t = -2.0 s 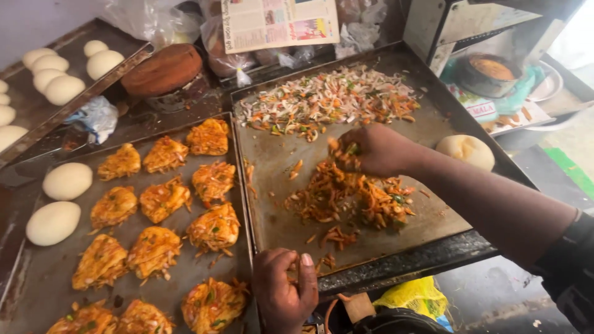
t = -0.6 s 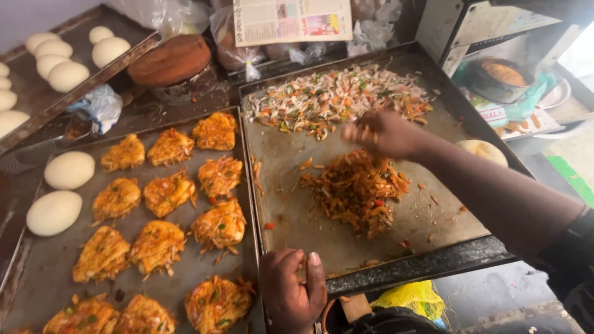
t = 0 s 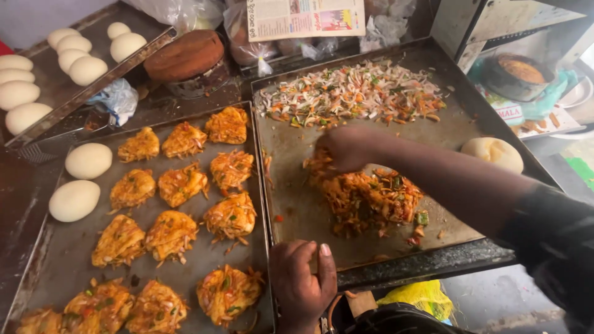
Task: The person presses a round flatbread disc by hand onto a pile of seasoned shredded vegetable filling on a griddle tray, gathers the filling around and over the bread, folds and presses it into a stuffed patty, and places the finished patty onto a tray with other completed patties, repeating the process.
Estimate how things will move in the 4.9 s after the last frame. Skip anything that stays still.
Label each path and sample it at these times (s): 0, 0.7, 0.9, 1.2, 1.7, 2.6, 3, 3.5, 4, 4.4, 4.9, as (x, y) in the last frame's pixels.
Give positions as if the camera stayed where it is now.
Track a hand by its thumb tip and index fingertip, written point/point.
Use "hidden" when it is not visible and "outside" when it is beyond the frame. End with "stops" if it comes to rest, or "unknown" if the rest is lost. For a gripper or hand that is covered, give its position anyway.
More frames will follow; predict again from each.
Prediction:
pile of orange seasoned vegetable filling: (367, 197) (366, 196) (360, 193) (359, 202) (327, 203) (351, 184) (351, 190) (341, 179) (350, 185) (342, 184) (339, 190)
right hand: (322, 178)/(318, 161) (391, 186)/(379, 164) (382, 153)/(386, 131) (342, 183)/(322, 159) (357, 254)/(326, 230) (352, 178)/(347, 144) (312, 163)/(303, 139) (339, 234)/(322, 222) (361, 158)/(379, 146) (335, 182)/(328, 159) (440, 143)/(439, 124)

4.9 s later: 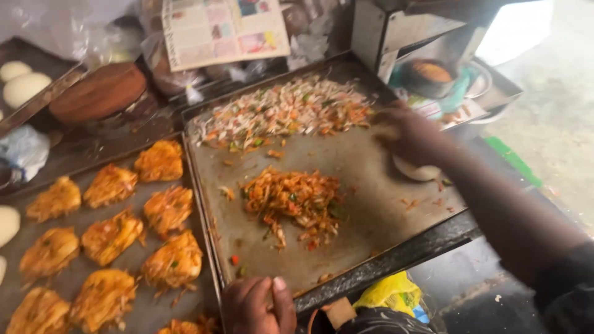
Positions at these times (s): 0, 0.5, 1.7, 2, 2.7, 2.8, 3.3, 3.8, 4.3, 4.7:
round flatbread dough: (416, 167) (412, 170) (279, 189) (294, 207) (287, 207) (285, 212) (301, 208) (292, 202) (293, 200) (300, 209)
left hand: (275, 286)/(265, 286) (284, 283)/(273, 283) (284, 286)/(276, 285) (284, 286)/(276, 286) (284, 291)/(273, 288) (286, 294)/(274, 291) (287, 288)/(277, 287) stops
right hand: (373, 151)/(369, 133) (412, 164)/(405, 145) (297, 210)/(287, 182) (305, 217)/(291, 202) (279, 161)/(268, 149) (284, 177)/(269, 156) (313, 252)/(300, 217) (284, 223)/(268, 200) (300, 207)/(283, 173) (331, 256)/(303, 229)

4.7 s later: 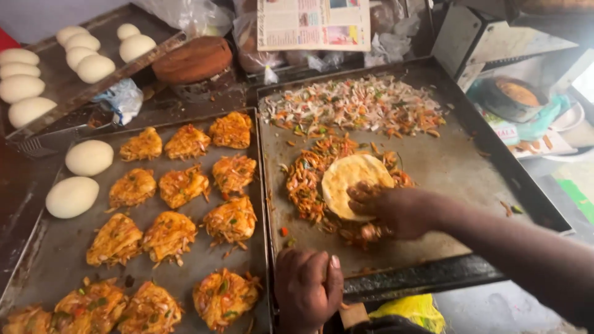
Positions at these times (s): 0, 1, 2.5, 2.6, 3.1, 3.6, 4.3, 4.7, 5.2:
round flatbread dough: (357, 186) (345, 179) (364, 186) (369, 187) (362, 186) (358, 185) (357, 188) (358, 184) (356, 140)
left hand: (334, 260)/(325, 254) (332, 260)/(324, 256) (346, 243)/(335, 254) (347, 243)/(336, 255) (345, 245)/(335, 251) (346, 245)/(336, 255) (347, 245)/(336, 254) (345, 247)/(334, 246) (342, 248)/(331, 246)
right hand: (373, 241)/(350, 210) (346, 200)/(328, 166) (384, 215)/(356, 182) (383, 217)/(360, 187) (371, 220)/(344, 187) (350, 193)/(330, 169) (355, 199)/(327, 160) (348, 164)/(339, 137) (364, 122)/(368, 122)

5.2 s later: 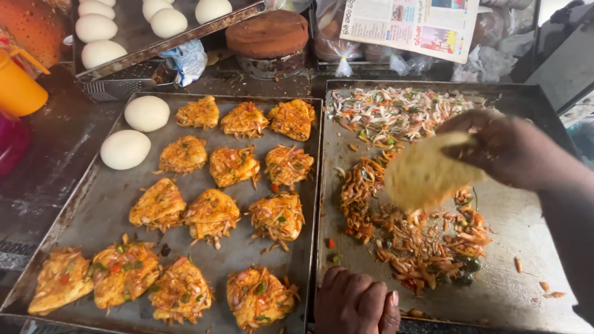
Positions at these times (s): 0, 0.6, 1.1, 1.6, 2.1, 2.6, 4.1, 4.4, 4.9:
round flatbread dough: (431, 173) (386, 197) (379, 210) (378, 214) (382, 215) (376, 211) (382, 211) (382, 204) (377, 201)
left hand: (392, 295)/(380, 289) (391, 297)/(378, 292) (393, 300)/(379, 296) (392, 303)/(378, 302) (392, 299)/(380, 295) (395, 290)/(381, 298) (390, 296)/(378, 297) (387, 296)/(376, 296) (386, 290)/(376, 289)
right hand: (448, 156)/(450, 155) (392, 214)/(369, 177) (364, 246)/(342, 206) (404, 247)/(383, 213) (395, 229)/(381, 180) (384, 236)/(373, 193) (374, 216)/(361, 168) (404, 240)/(397, 184) (376, 227)/(364, 174)

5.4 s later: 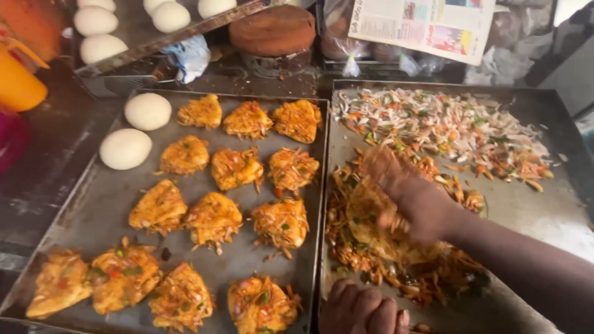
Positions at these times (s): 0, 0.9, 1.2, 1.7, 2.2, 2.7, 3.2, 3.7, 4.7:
pile of orange seasoned vegetable filling: (401, 228) (401, 228) (401, 228) (402, 226) (409, 231) (412, 234) (411, 240) stops
left hand: (396, 305)/(383, 304) (399, 322)/(381, 312) (399, 318)/(381, 309) (395, 312)/(381, 305) (400, 316)/(384, 308) (400, 317)/(385, 311) (395, 316)/(384, 310) (398, 318)/(386, 313) (405, 324)/(388, 309)
right hand: (382, 216)/(368, 171) (413, 261)/(396, 209) (382, 225)/(375, 174) (386, 195)/(385, 172) (437, 197)/(426, 165) (476, 260)/(467, 249) (456, 195)/(445, 162) (405, 233)/(399, 175) (390, 200)/(392, 185)

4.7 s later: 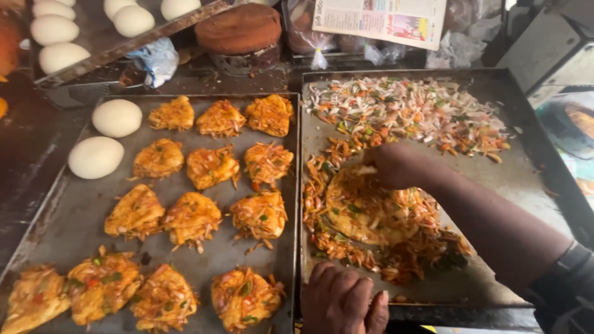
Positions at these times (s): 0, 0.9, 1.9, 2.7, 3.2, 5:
round flatbread dough: (373, 204) (367, 219) (393, 214) (403, 225) (398, 223) (82, 216)
right hand: (362, 182)/(363, 168) (357, 225)/(334, 177) (383, 207)/(367, 189) (371, 225)/(354, 182) (372, 221)/(359, 177) (77, 208)/(81, 177)

